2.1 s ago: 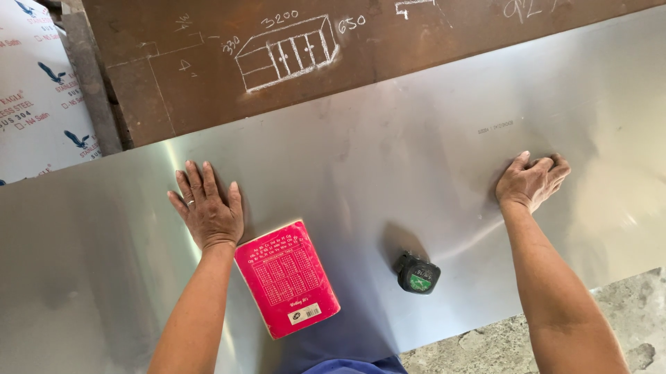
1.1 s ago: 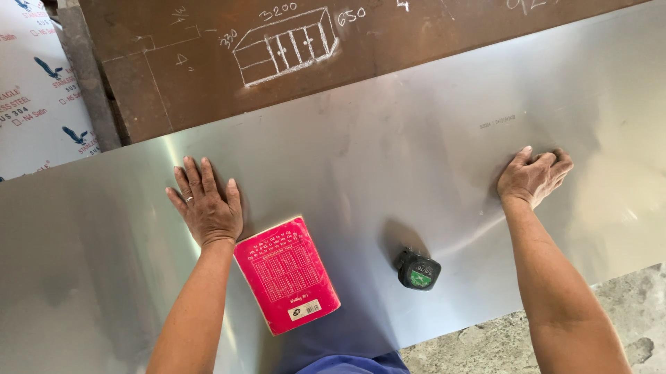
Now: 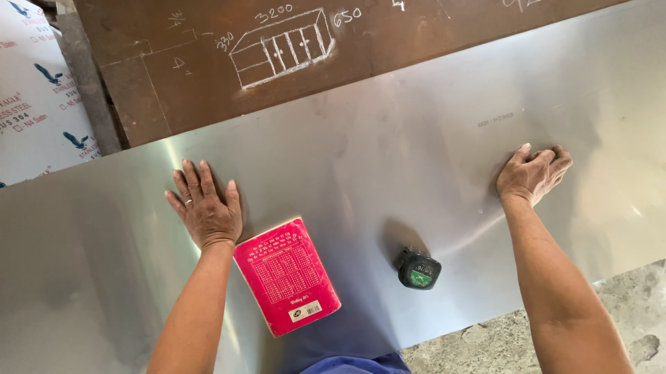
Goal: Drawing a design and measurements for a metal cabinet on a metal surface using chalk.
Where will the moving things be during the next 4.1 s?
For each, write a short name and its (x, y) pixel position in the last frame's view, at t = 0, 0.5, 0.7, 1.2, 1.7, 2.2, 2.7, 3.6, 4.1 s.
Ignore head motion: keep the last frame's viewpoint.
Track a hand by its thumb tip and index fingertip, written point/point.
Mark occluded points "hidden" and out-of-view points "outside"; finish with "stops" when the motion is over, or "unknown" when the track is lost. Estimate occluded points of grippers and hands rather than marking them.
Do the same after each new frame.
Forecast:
white chalk in a dark holder: hidden hidden hidden hidden hidden hidden hidden (512, 170) (439, 79)
left hand: (232, 184)/(200, 162) (232, 183)/(200, 161) (230, 185)/(201, 161) (229, 191)/(198, 169) (231, 203)/(199, 180) (227, 205)/(195, 183) (225, 208)/(192, 185) (344, 147)/(303, 121) (347, 143)/(306, 115)
right hand: (527, 146)/(530, 159) (526, 146)/(530, 159) (526, 146)/(531, 158) (520, 149)/(527, 156) (515, 155)/(521, 166) (511, 157)/(518, 170) (508, 159)/(513, 173) (509, 173)/(514, 169) (436, 82)/(440, 73)

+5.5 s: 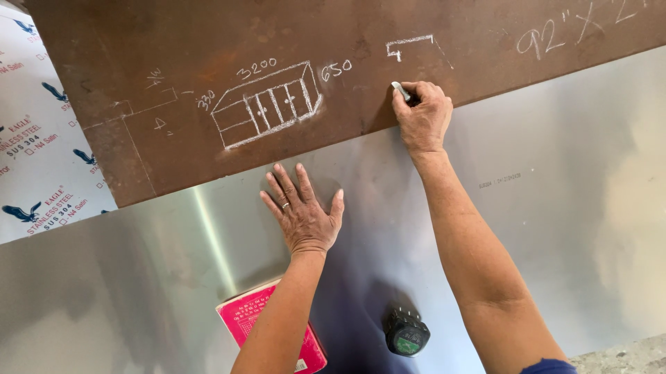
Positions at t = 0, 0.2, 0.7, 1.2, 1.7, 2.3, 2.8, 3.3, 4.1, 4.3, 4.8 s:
white chalk in a dark holder: (402, 91) (400, 93) (397, 92) (397, 98) (397, 91) (413, 88) (438, 83) (437, 83) (399, 100) stops
right hand: (396, 91)/(401, 91) (395, 92)/(400, 92) (391, 92)/(396, 92) (390, 98)/(395, 100) (391, 89)/(397, 89) (406, 88)/(412, 88) (433, 83)/(439, 80) (432, 82)/(438, 81) (393, 100)/(398, 99) (392, 99)/(397, 99) (398, 99)/(403, 99)

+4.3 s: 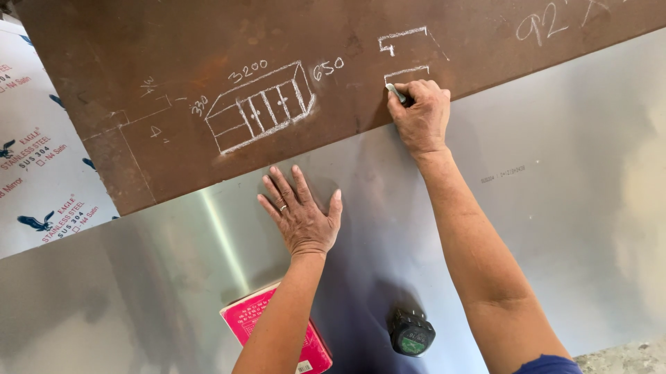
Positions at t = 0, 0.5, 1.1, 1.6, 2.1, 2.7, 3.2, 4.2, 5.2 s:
white chalk in a dark holder: (398, 93) (401, 92) (403, 92) (401, 93) (404, 91) (461, 95) stops
right hand: (390, 92)/(395, 92) (396, 91)/(401, 91) (398, 92)/(403, 91) (395, 90)/(401, 88) (397, 90)/(403, 90) (456, 92)/(463, 91) stops

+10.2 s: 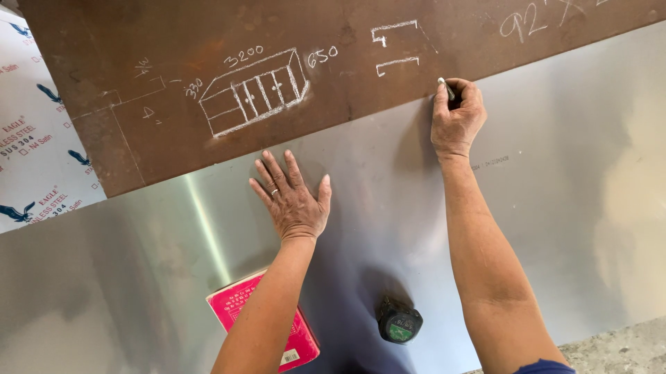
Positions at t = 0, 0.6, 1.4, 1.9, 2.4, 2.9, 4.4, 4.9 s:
white chalk in a dark holder: (446, 88) (446, 88) (429, 70) (428, 73) (427, 72) (425, 73) (425, 72) (426, 66)
right hand: (442, 85)/(447, 85) (443, 84)/(447, 84) (427, 65)/(430, 66) (425, 66)/(428, 69) (424, 67)/(426, 67) (422, 69)/(424, 71) (421, 67)/(424, 70) (420, 60)/(422, 64)

